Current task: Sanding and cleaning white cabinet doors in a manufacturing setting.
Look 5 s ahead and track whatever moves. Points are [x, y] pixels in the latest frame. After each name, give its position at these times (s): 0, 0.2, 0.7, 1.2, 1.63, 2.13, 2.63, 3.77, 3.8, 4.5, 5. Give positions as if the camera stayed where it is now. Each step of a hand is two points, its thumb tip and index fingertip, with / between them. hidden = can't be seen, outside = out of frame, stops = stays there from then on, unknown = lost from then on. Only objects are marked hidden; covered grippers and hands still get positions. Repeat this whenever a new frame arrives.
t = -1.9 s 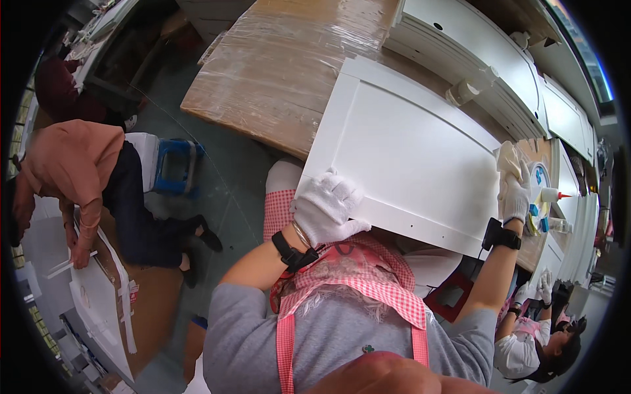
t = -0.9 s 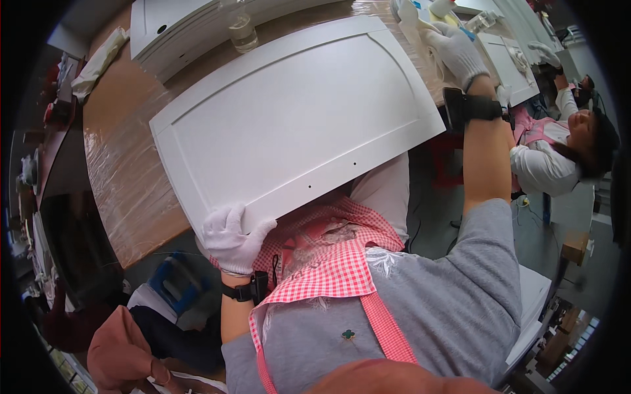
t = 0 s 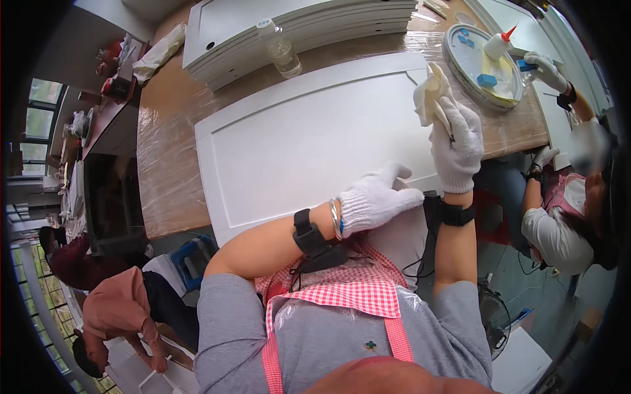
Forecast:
cream wiping cloth: [433, 97] [468, 131] [455, 126] [454, 125] [453, 126] [447, 122] [413, 70] [309, 77] [310, 78] [425, 57] [399, 50]
clear plastic bottle with white cap: [281, 51] [281, 51] [297, 34] [379, 57] [375, 54] [260, 61] stops
left hand: [411, 186]/[394, 171] [295, 66]/[272, 65] [302, 58]/[285, 39] [352, 50]/[363, 42] [341, 59]/[350, 44] [276, 70]/[249, 57] [278, 110]/[266, 88] [277, 110]/[268, 89] [277, 110]/[268, 89] [277, 111]/[267, 88] [285, 106]/[274, 87]
right hand: [443, 117]/[448, 100] [468, 142]/[472, 133] [455, 146]/[462, 128] [453, 143]/[462, 126] [453, 143]/[462, 127] [447, 141]/[456, 127] [420, 74]/[416, 64] [337, 73]/[341, 69] [337, 72]/[341, 68] [418, 56]/[425, 57] [397, 56]/[403, 57]

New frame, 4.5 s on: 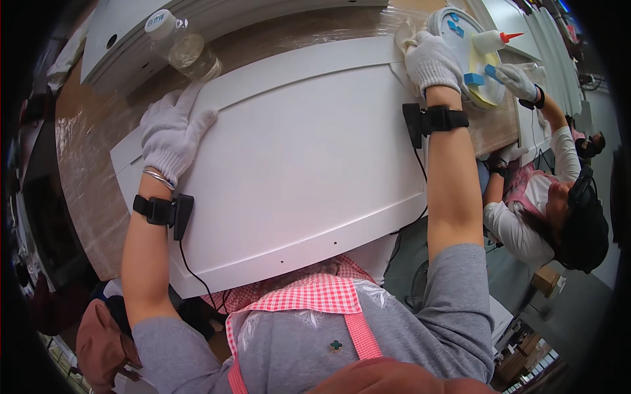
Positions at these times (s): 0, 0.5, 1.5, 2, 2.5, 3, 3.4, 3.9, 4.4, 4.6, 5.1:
cream wiping cloth: [407, 41] [375, 28] [151, 94] [147, 103] [151, 96] [146, 105] [142, 162] [143, 226] [160, 229] [168, 256] [166, 263]
left hand: [209, 114]/[194, 82] [220, 107]/[203, 78] [217, 239]/[174, 226] [218, 242]/[176, 225] [218, 240]/[177, 223] [213, 257]/[179, 231] [210, 270]/[184, 239] [209, 272]/[180, 238] [208, 273]/[179, 239] [198, 274]/[179, 235] [215, 258]/[185, 232]
right hand: [400, 40]/[407, 41] [372, 36]/[378, 37] [152, 98]/[156, 91] [148, 107]/[152, 97] [147, 100]/[144, 87] [145, 111]/[148, 100] [149, 169]/[142, 159] [157, 245]/[157, 236] [165, 238]/[169, 228] [179, 267]/[176, 261] [173, 271]/[168, 261]

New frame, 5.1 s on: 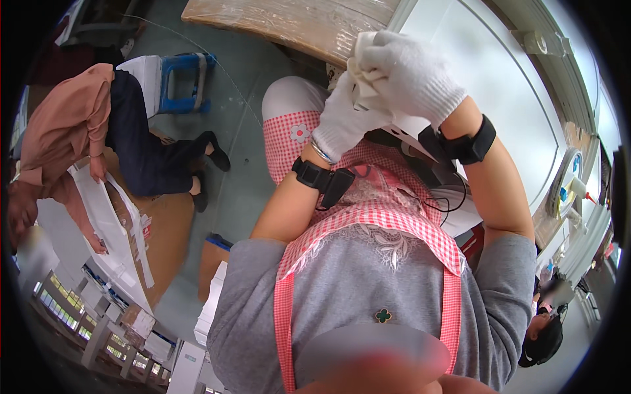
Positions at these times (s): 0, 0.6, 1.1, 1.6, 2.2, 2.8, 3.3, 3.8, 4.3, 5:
cream wiping cloth: [366, 71] [363, 78] [398, 36] [378, 118] [473, 150] [505, 189] [497, 180] [490, 174] [486, 167] [478, 169]
left hand: [392, 119]/[370, 71] [389, 115]/[367, 71] [399, 115]/[371, 67] [366, 98]/[378, 67] [365, 66]/[353, 47] [361, 64]/[351, 45] [355, 59]/[345, 40] [351, 60]/[342, 40] [350, 58]/[342, 39] [338, 55]/[329, 35]
right hand: [365, 84]/[368, 72] [363, 73]/[369, 72] [385, 50]/[387, 48] [398, 143]/[399, 137] [481, 173]/[483, 167] [507, 198]/[511, 195] [496, 191]/[504, 194] [495, 191]/[499, 195] [494, 188]/[498, 192] [486, 192]/[490, 194]

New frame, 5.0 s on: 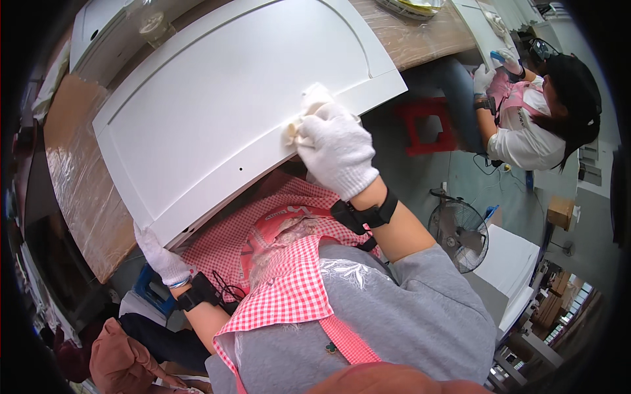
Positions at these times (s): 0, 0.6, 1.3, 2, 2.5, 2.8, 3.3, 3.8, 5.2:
cream wiping cloth: [309, 113] [364, 57] [344, 61] [353, 84] [251, 21] outside [377, 17] [381, 18] [381, 18]
left hand: [145, 228]/[138, 216] [173, 200]/[148, 193] [233, 161]/[223, 156] [263, 185]/[228, 154] [264, 188]/[229, 159] [261, 189]/[228, 160] [258, 190]/[224, 161] [255, 197]/[221, 168] [256, 202]/[222, 175]
right hand: [302, 139]/[308, 133] [356, 77]/[356, 68] [355, 83]/[351, 73] [347, 100]/[346, 93] [234, 41]/[232, 36] outside [381, 11]/[379, 3] outside outside

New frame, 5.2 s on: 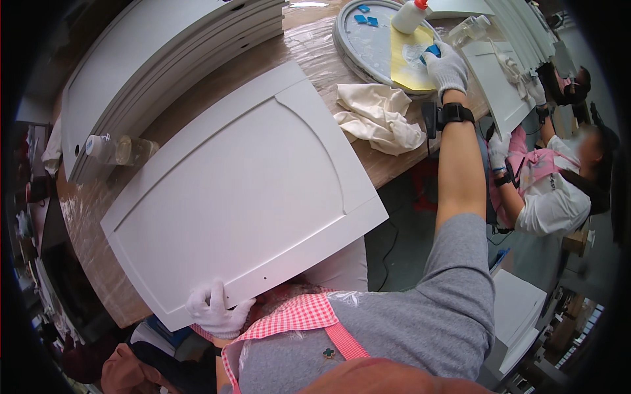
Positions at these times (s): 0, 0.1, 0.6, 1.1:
blue sanding block: [431, 53] [426, 57] [387, 92] [320, 158]
left hand: [251, 300]/[218, 283] [254, 299]/[220, 282] [263, 284]/[233, 265] [265, 276]/[232, 257]
right hand: [426, 53]/[434, 42] [426, 57]/[433, 45] [424, 64]/[417, 53] [333, 160]/[328, 146]

